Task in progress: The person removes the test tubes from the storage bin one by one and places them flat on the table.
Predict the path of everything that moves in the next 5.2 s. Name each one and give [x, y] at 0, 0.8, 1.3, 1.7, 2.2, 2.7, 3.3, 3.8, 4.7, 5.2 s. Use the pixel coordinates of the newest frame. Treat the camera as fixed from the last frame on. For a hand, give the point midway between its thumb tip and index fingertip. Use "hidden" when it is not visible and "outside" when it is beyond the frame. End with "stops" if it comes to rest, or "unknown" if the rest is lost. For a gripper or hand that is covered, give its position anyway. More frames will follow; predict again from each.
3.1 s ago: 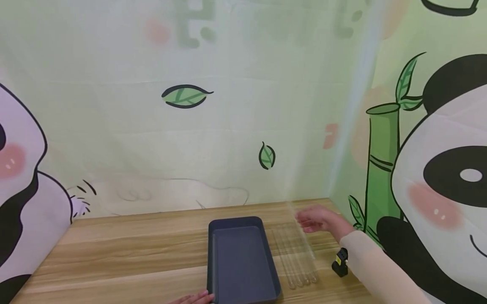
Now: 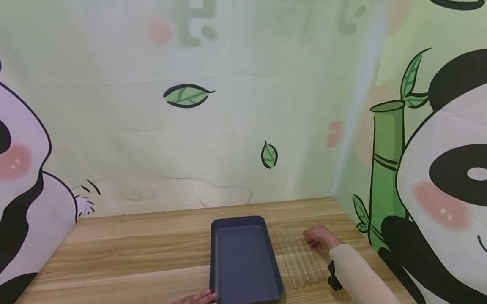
right hand: [298, 230] [287, 217] [264, 214] [249, 219] [235, 232] [226, 242] [218, 247] [214, 248] stops

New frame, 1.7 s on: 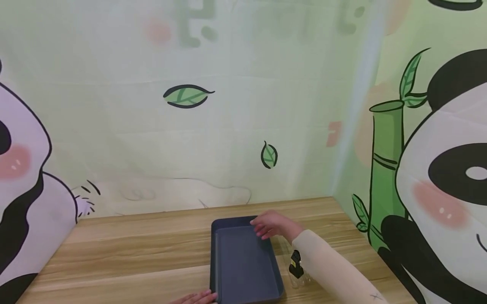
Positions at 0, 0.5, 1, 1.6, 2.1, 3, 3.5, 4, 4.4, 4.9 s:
clear test tube: [218, 264] [218, 264] [218, 264] [218, 264] [218, 264] [217, 265] [217, 263] [219, 258] [223, 254] [236, 248]
right hand: [249, 219] [235, 232] [226, 242] [219, 247] [214, 248] [213, 251] [213, 248] [215, 240] [218, 234] [230, 227]

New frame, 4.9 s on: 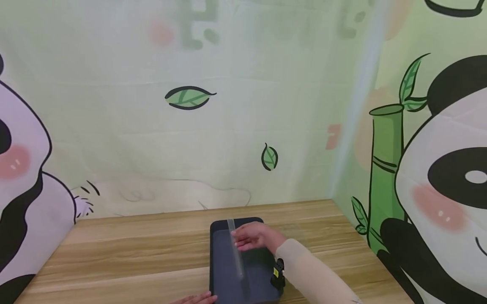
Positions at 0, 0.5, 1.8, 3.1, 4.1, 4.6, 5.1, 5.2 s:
clear test tube: [236, 249] [254, 246] [299, 247] [321, 249] [317, 252] stops
right hand: [230, 228] [245, 226] [285, 223] [307, 229] [301, 234] stops

